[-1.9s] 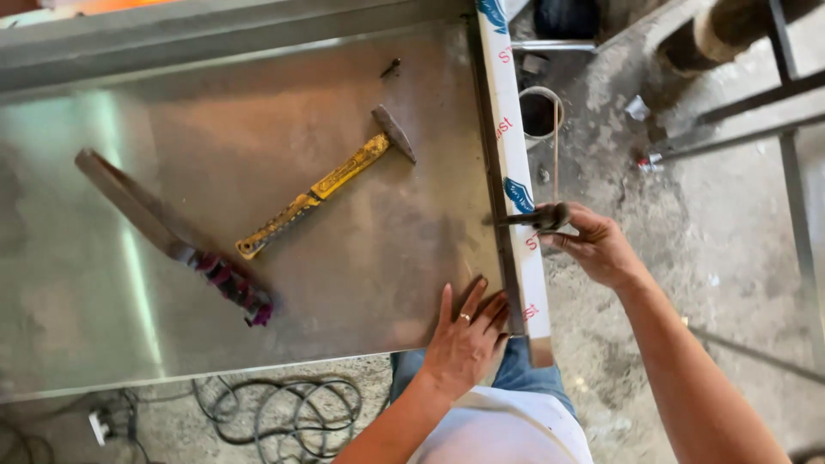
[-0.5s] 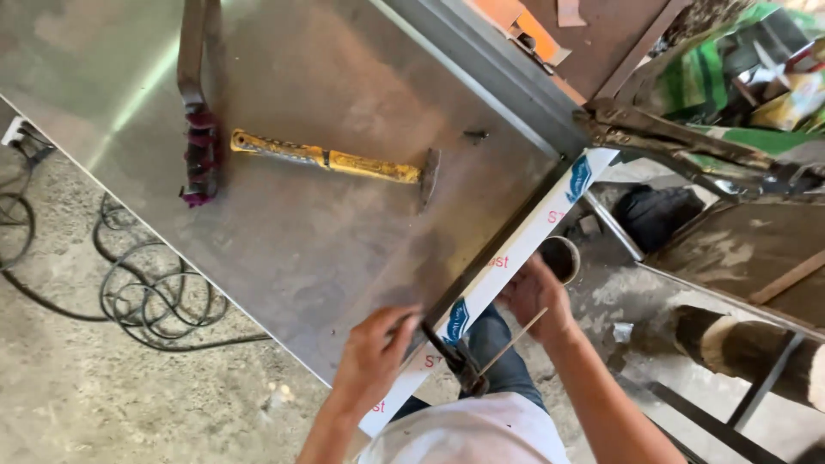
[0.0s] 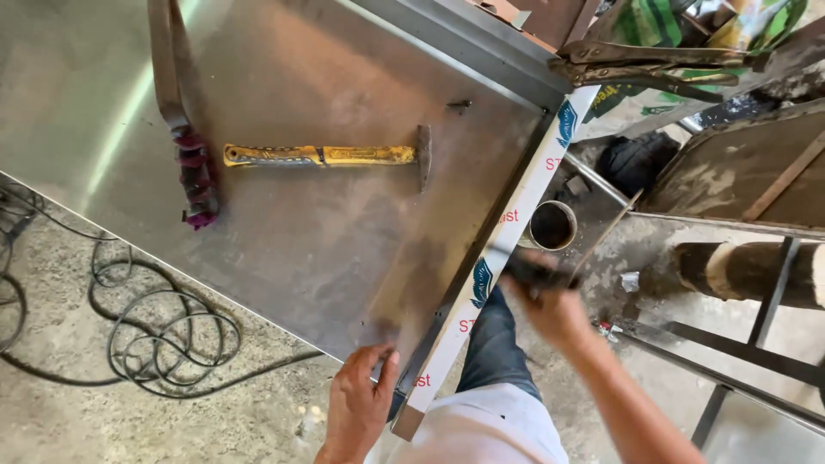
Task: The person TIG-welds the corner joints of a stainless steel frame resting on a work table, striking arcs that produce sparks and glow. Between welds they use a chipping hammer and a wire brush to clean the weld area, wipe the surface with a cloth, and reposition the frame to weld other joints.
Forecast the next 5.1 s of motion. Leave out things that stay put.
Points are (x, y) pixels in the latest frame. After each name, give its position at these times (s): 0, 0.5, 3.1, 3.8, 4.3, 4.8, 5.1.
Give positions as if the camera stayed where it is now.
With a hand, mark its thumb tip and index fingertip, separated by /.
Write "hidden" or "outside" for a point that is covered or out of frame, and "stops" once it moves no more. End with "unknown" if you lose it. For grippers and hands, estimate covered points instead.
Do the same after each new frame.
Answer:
black welding electrode holder with rod: (541, 273) (551, 213) (568, 205) stops
right hand: (507, 281)/(516, 263) (518, 226)/(524, 202) (400, 321)/(422, 282) (396, 315)/(412, 277) (479, 297)/(492, 282) (514, 244)/(514, 256) (530, 193)/(547, 186)

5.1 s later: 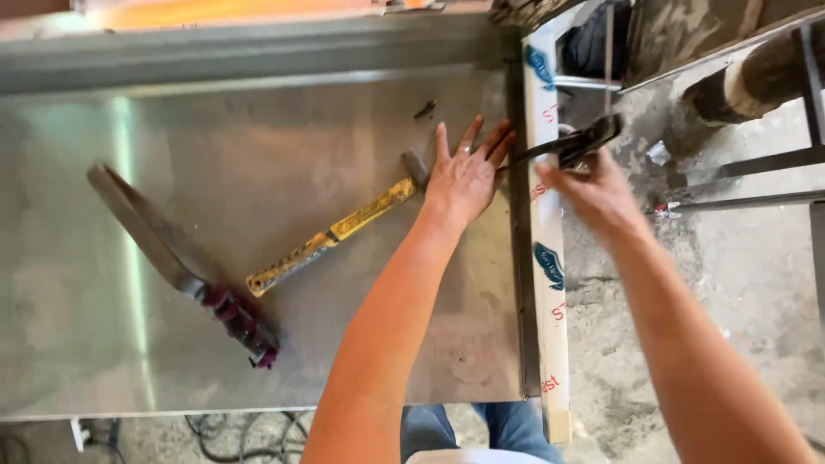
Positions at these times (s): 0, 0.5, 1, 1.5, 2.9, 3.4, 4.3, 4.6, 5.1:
yellow-handled hammer: (348, 226) (348, 226) (348, 226) (348, 226) (348, 226) (348, 226) (434, 220) (439, 235) (444, 204)
left hand: (505, 170)/(512, 132) outside (490, 17)/outside (485, 14)/outside (479, 13)/outside (483, 9)/outside (473, 6)/outside (468, 1)/outside (469, 1)/outside
right hand: (541, 170)/(557, 151) (551, 156)/(555, 182) (534, 176)/(546, 195) (541, 165)/(592, 152) (440, 130)/(511, 122) (450, 138)/(510, 131) (437, 134)/(476, 123) (451, 140)/(462, 148) (440, 140)/(470, 124)

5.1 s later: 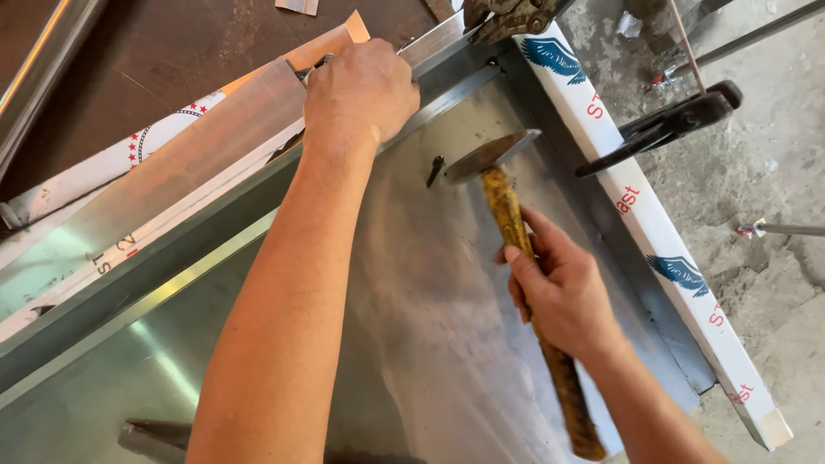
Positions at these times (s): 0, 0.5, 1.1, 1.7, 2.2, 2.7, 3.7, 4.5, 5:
black welding electrode holder with rod: (675, 124) (675, 124) (675, 124) (675, 124) (675, 124) (675, 124) (675, 124) (667, 138) (785, 253)
yellow-handled hammer: (532, 284) (552, 228) (508, 294) (514, 307) stops
left hand: (404, 83)/(382, 81) (402, 79)/(381, 73) (412, 76)/(389, 69) (419, 77)/(388, 64) (415, 78)/(384, 66) (415, 87)/(382, 85) (410, 93)/(383, 79) (406, 99)/(381, 83) (397, 106)/(371, 102)
right hand: (506, 255)/(512, 207) (540, 206)/(566, 160) (496, 288)/(509, 238) (476, 198)/(559, 151) (667, 268)/(702, 253) (652, 241)/(644, 248) (480, 226)/(545, 174) (585, 197)/(641, 136) (716, 330)/(767, 253)

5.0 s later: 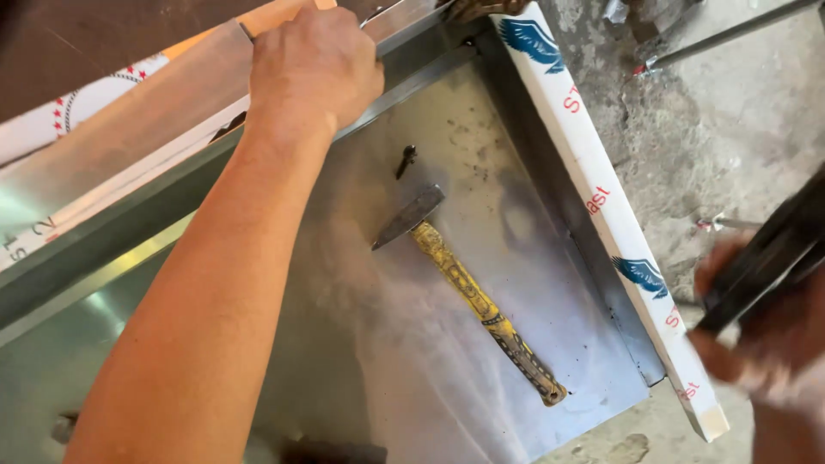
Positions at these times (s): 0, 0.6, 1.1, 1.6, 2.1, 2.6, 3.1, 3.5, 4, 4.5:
black welding electrode holder with rod: (767, 258) (608, 227) (610, 222) (610, 221) (610, 221) (608, 221) (610, 213) (585, 165) (578, 169) (581, 174)
left hand: (372, 64)/(343, 55) (353, 72)/(343, 63) (356, 72)/(342, 61) (355, 72)/(340, 64) (354, 70)/(340, 54) (346, 69)/(337, 79) (358, 71)/(340, 64) (348, 77)/(341, 77) stops
right hand: (684, 334)/(741, 258) (565, 305)/(639, 263) (571, 306)/(638, 257) (572, 304)/(638, 256) (571, 304)/(639, 260) (562, 304)/(629, 260) (571, 297)/(635, 245) (554, 251)/(619, 198) (547, 252)/(616, 203) (549, 258)/(618, 202)

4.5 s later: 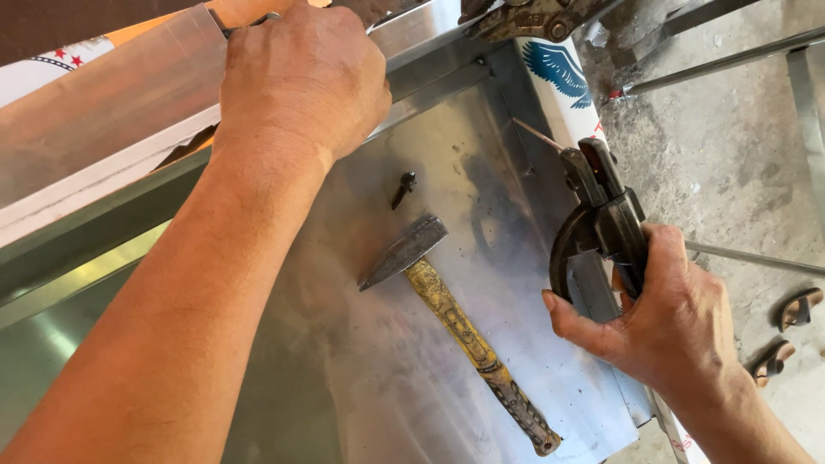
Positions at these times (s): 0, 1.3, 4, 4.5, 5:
black welding electrode holder with rod: (614, 222) (652, 305) (637, 326) (664, 364) (659, 452)
left hand: (348, 76)/(334, 70) (351, 64)/(334, 56) (329, 79)/(314, 60) (341, 51)/(315, 62) unknown
right hand: (554, 296)/(632, 244) (595, 369)/(665, 324) (582, 393)/(641, 336) (611, 422)/(680, 383) outside

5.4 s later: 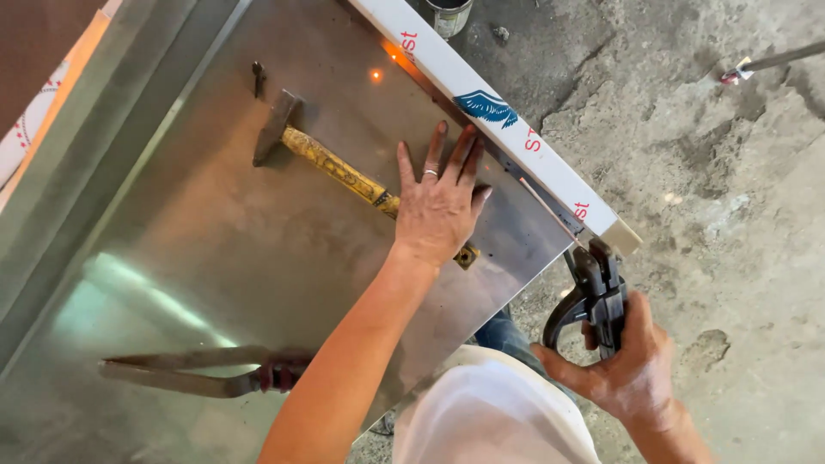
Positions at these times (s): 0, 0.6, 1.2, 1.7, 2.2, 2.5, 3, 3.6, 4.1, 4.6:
black welding electrode holder with rod: (601, 296) (556, 258) (550, 256) (547, 252) (546, 253) (545, 250) (584, 308) (593, 312) (588, 311) (584, 313)
left hand: (486, 191)/(476, 143) (519, 283)/(516, 271) (510, 273)/(510, 268) (509, 271)/(509, 267) (508, 271)/(508, 266) (507, 274)/(514, 270) (544, 324)/(544, 310) (559, 327)/(561, 314) (558, 324)/(557, 313) (552, 327)/(553, 319)
right hand: (539, 343)/(602, 317) (509, 297)/(566, 283) (500, 293)/(559, 283) (496, 295)/(556, 283) (495, 294)/(555, 284) (490, 287)/(550, 279) (529, 344)/(584, 325) (539, 345)/(595, 338) (536, 342)/(588, 338) (535, 342)/(588, 329)

